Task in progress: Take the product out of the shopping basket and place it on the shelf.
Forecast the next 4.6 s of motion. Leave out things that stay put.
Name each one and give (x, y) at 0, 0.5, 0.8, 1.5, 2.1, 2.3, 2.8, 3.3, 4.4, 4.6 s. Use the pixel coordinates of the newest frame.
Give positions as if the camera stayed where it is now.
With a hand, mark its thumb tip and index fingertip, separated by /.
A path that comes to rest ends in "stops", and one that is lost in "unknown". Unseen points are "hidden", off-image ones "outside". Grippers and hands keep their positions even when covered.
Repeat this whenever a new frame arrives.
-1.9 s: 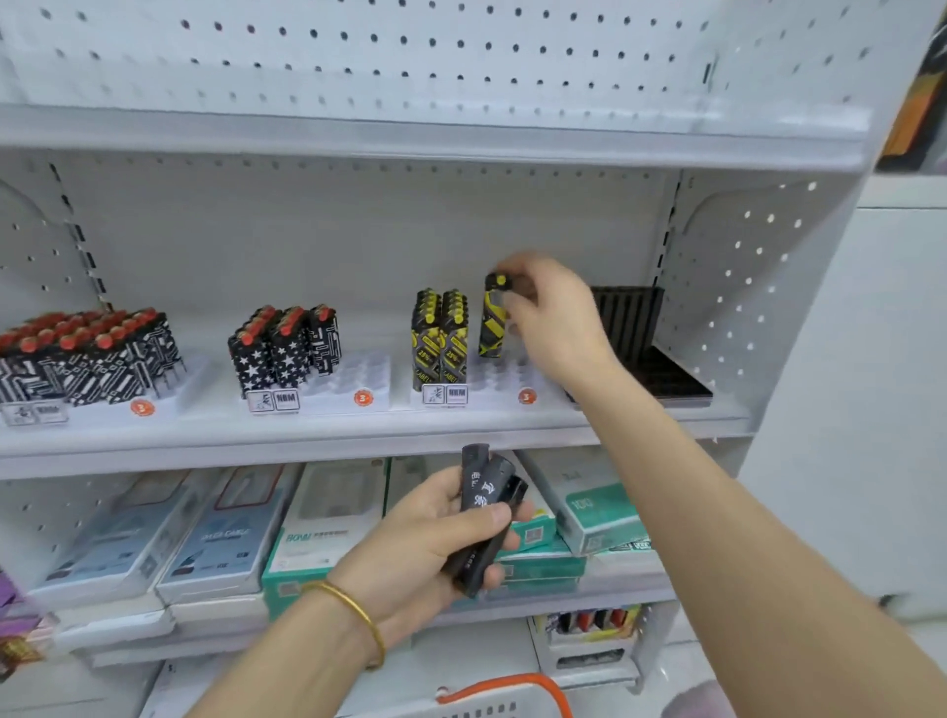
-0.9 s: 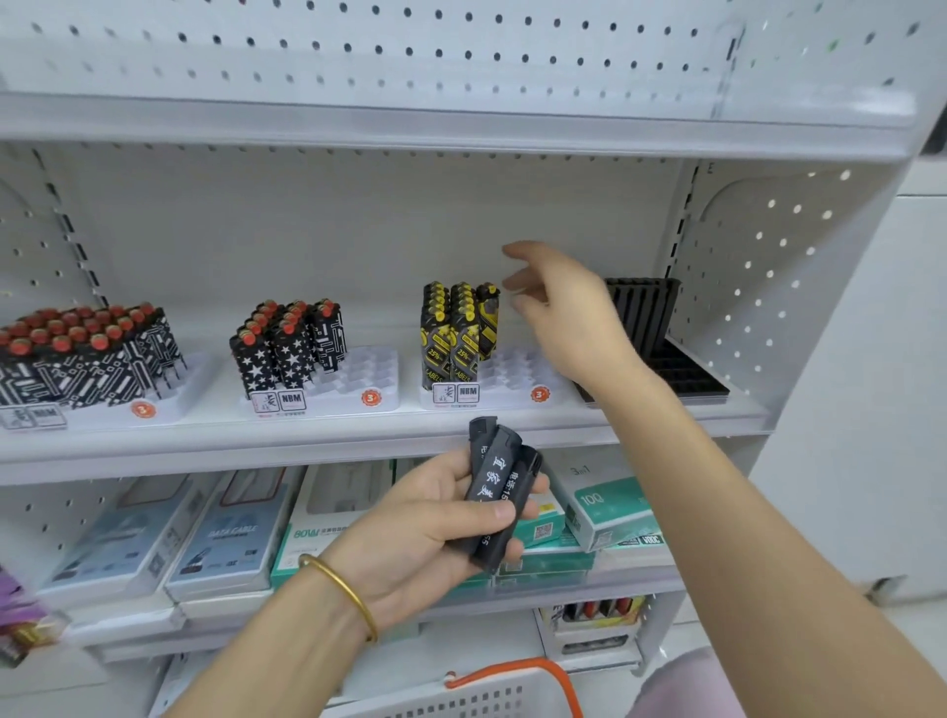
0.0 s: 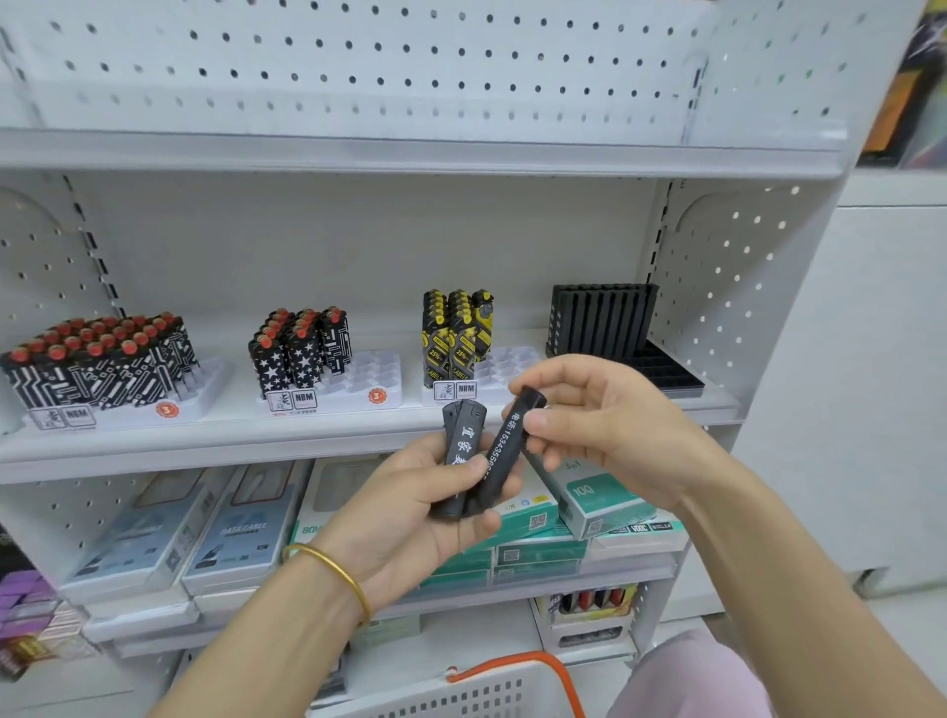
black lighter with white lettering: (506, 449) (572, 418) (689, 322) (647, 313) (647, 313) hidden hidden hidden hidden hidden
black lighter with white lettering: (451, 437) (512, 434) (547, 433) (627, 430) (623, 406) (627, 404) (683, 314) (662, 314) hidden hidden
black lighter with white lettering: (462, 456) (519, 433) (588, 430) (613, 417) (598, 403) (598, 400) (597, 363) (599, 369) (589, 366) (604, 328)
left hand: (494, 469)/(512, 439) (547, 433)/(572, 430) (609, 433)/(619, 424) (646, 430)/(654, 414) (633, 420)/(649, 401) (634, 415)/(649, 395) (618, 378)/(629, 353) (613, 389)/(629, 368) (588, 379)/(586, 371) (586, 379)/(596, 342)
right hand: (518, 424)/(508, 395) (586, 394)/(567, 365) (700, 308)/(699, 273) (662, 305)/(655, 276) (658, 306)/(646, 277) (672, 320)/(661, 301) (697, 295)/(698, 268) (681, 312)/(664, 292) (613, 330)/(611, 332) (623, 309)/(621, 293)

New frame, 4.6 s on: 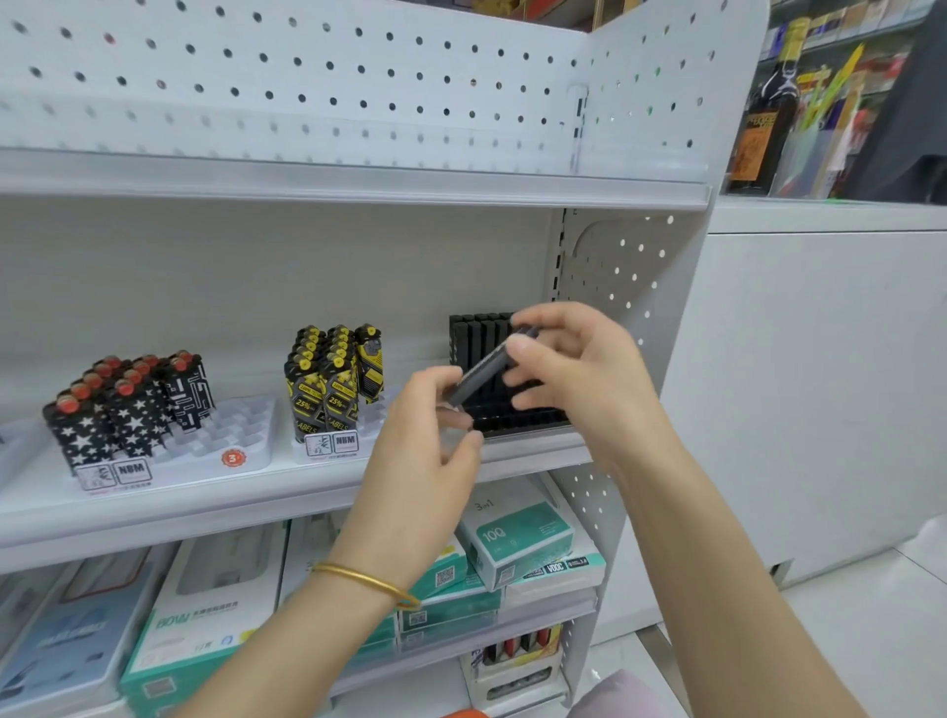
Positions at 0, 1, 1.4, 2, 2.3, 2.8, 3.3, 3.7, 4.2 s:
black lighter with white lettering: (490, 367) (472, 365) (467, 356) stops
left hand: (475, 423)/(479, 384) (464, 472)/(466, 448) (407, 653)/(434, 599) outside outside outside outside outside outside
right hand: (510, 345)/(508, 327) (504, 353)/(454, 314) (472, 582)/(445, 563) outside outside outside outside outside outside

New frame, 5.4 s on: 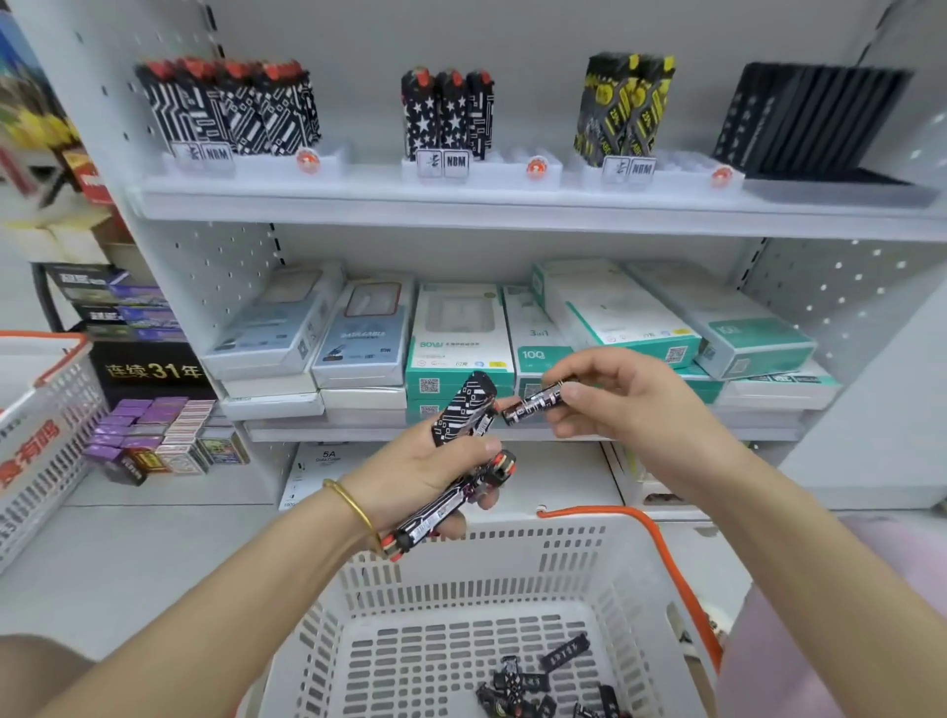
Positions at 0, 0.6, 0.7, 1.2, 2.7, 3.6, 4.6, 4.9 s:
black and white patterned lighter: (534, 403) (518, 373) (514, 364) (513, 80) hidden hidden hidden hidden
black and white geometric lighter: (463, 409) (450, 378) (450, 371) (455, 257) (464, 270) (494, 75) (477, 100) (477, 100)
black and white star-patterned lighter: (485, 475) (481, 435) (486, 427) (487, 320) (502, 325) (488, 304) (494, 307) (509, 311)
black and white striped lighter: (428, 520) (429, 494) (430, 488) (430, 377) (449, 386) (437, 373) (442, 376) (450, 383)
left hand: (512, 448)/(520, 440) (495, 409)/(491, 423) (495, 400)/(498, 414) (496, 292)/(514, 291) (495, 284)/(495, 285) (483, 269)/(477, 279) (485, 271)/(478, 281) (498, 267)/(495, 265)
right hand: (559, 390)/(543, 384) (534, 388)/(520, 347) (532, 373)/(517, 334) (512, 42)/(520, 46) (463, 254)/(458, 239) (493, 79)/(499, 39) (487, 78)/(482, 46) (435, 235)/(434, 227)

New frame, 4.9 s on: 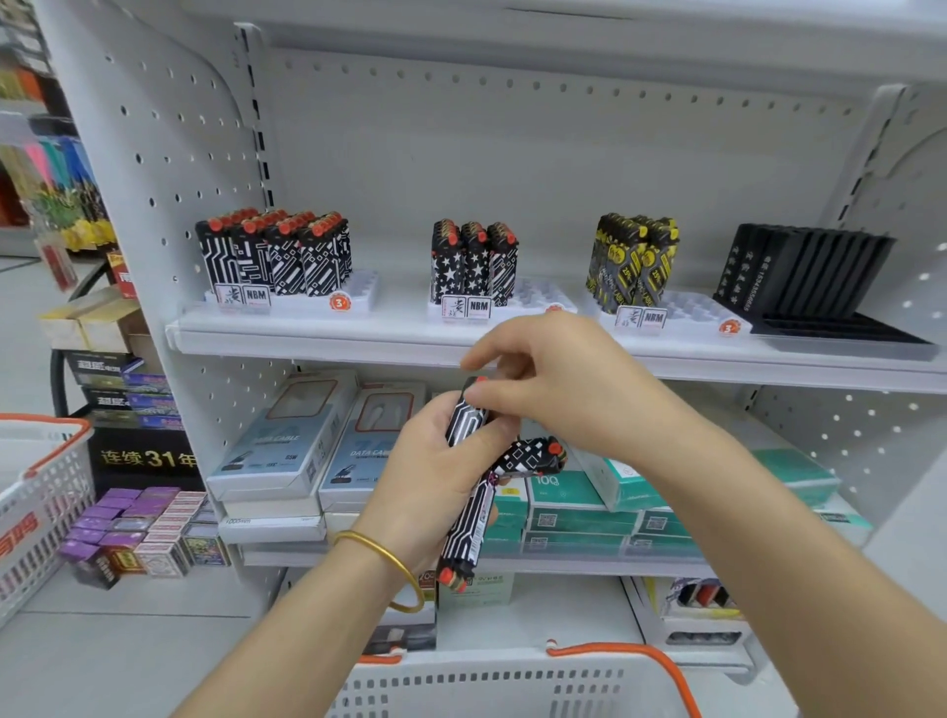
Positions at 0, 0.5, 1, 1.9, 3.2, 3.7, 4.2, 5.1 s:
black and white line-patterned lighter: (468, 417) (494, 366) (513, 246) (506, 273) stops
black and white star-patterned lighter: (528, 456) (521, 454) (511, 443) (494, 425) (475, 247) (479, 261) (477, 266) (479, 270)
black and white striped lighter: (466, 533) (455, 528) (463, 507) (450, 496) (432, 466) (432, 468) (432, 472) (512, 457)
left hand: (518, 411)/(514, 408) (508, 415)/(508, 415) (502, 412)/(505, 421) (478, 394)/(480, 406) (451, 364)/(457, 380) (456, 376)/(461, 385) (460, 378)/(463, 386) (477, 385)/(499, 427)
right hand: (458, 381)/(456, 369) (508, 331)/(483, 313) (530, 224)/(519, 187) (526, 278)/(500, 268) (484, 213)/(453, 199) (476, 219)/(446, 220) (480, 228)/(458, 221) (528, 465)/(511, 437)

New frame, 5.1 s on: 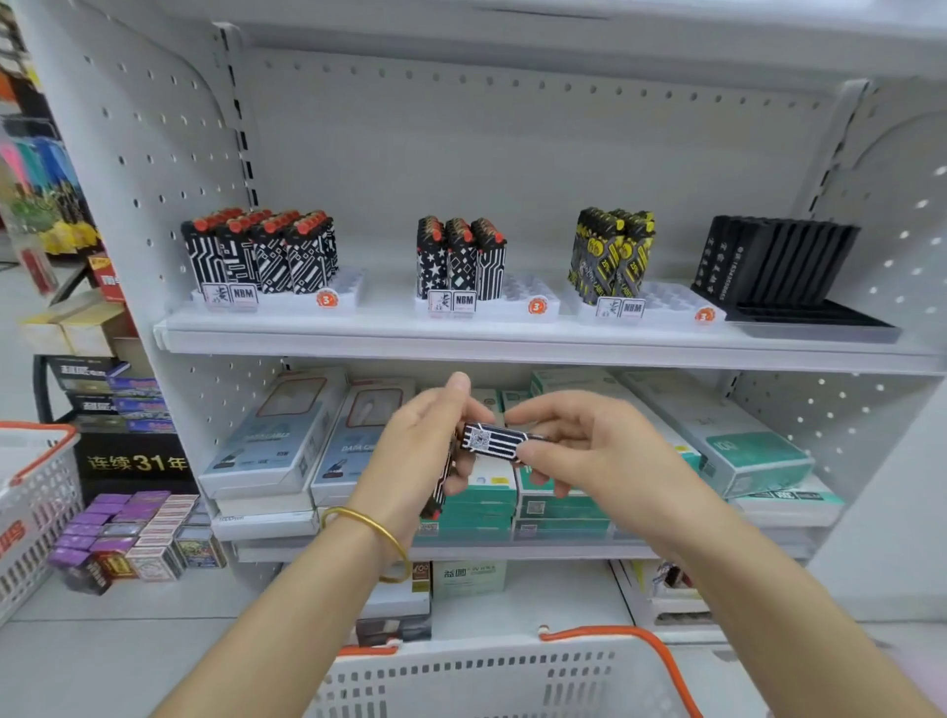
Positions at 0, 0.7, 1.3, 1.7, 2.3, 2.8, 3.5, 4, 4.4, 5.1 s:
black and white striped lighter: (497, 443) (574, 365) (591, 169) (528, 203) (516, 217) (522, 220) (522, 220) (522, 220) hidden hidden
black and white striped lighter: (440, 481) (487, 458) (491, 297) (491, 347) (504, 306) (490, 285) (522, 267) (565, 214) (516, 246) (526, 228)
left hand: (463, 376)/(486, 417) (535, 373)/(547, 381) (543, 292)/(530, 250) (497, 344)/(501, 249) (523, 285)/(499, 227) (489, 264)/(518, 244) (534, 270)/(489, 214) (509, 224)/(509, 183) (482, 273)/(489, 237) (483, 267)/(506, 222)
right hand: (514, 452)/(498, 426) (563, 357)/(551, 327) (572, 209)/(557, 171) (526, 198)/(504, 203) (510, 196)/(489, 193) (522, 207)/(492, 181) (557, 268)/(560, 258) (553, 194)/(536, 179) (521, 213)/(503, 209) (604, 197)/(554, 173)

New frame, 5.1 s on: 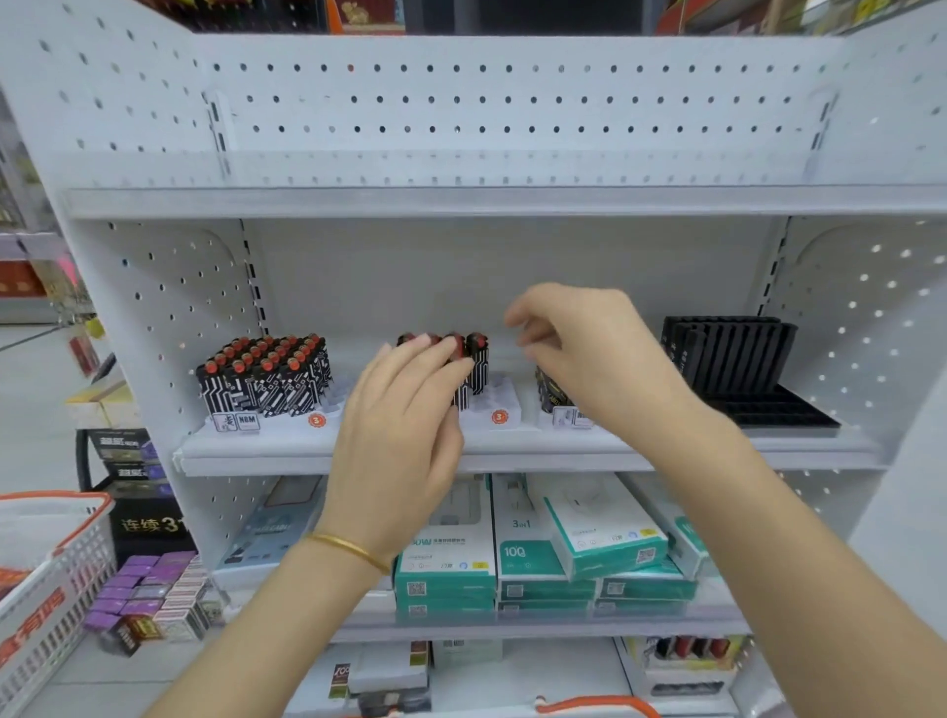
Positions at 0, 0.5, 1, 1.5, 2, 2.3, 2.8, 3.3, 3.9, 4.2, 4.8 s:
bunch of assorted patterned lighters: hidden hidden hidden hidden hidden hidden hidden hidden outside outside (548, 712)
left hand: (442, 404)/(461, 359) outside outside outside outside outside outside outside outside outside (574, 708)/(579, 698)
right hand: (544, 335)/(502, 315) outside outside outside outside outside outside outside outside outside outside/(558, 662)

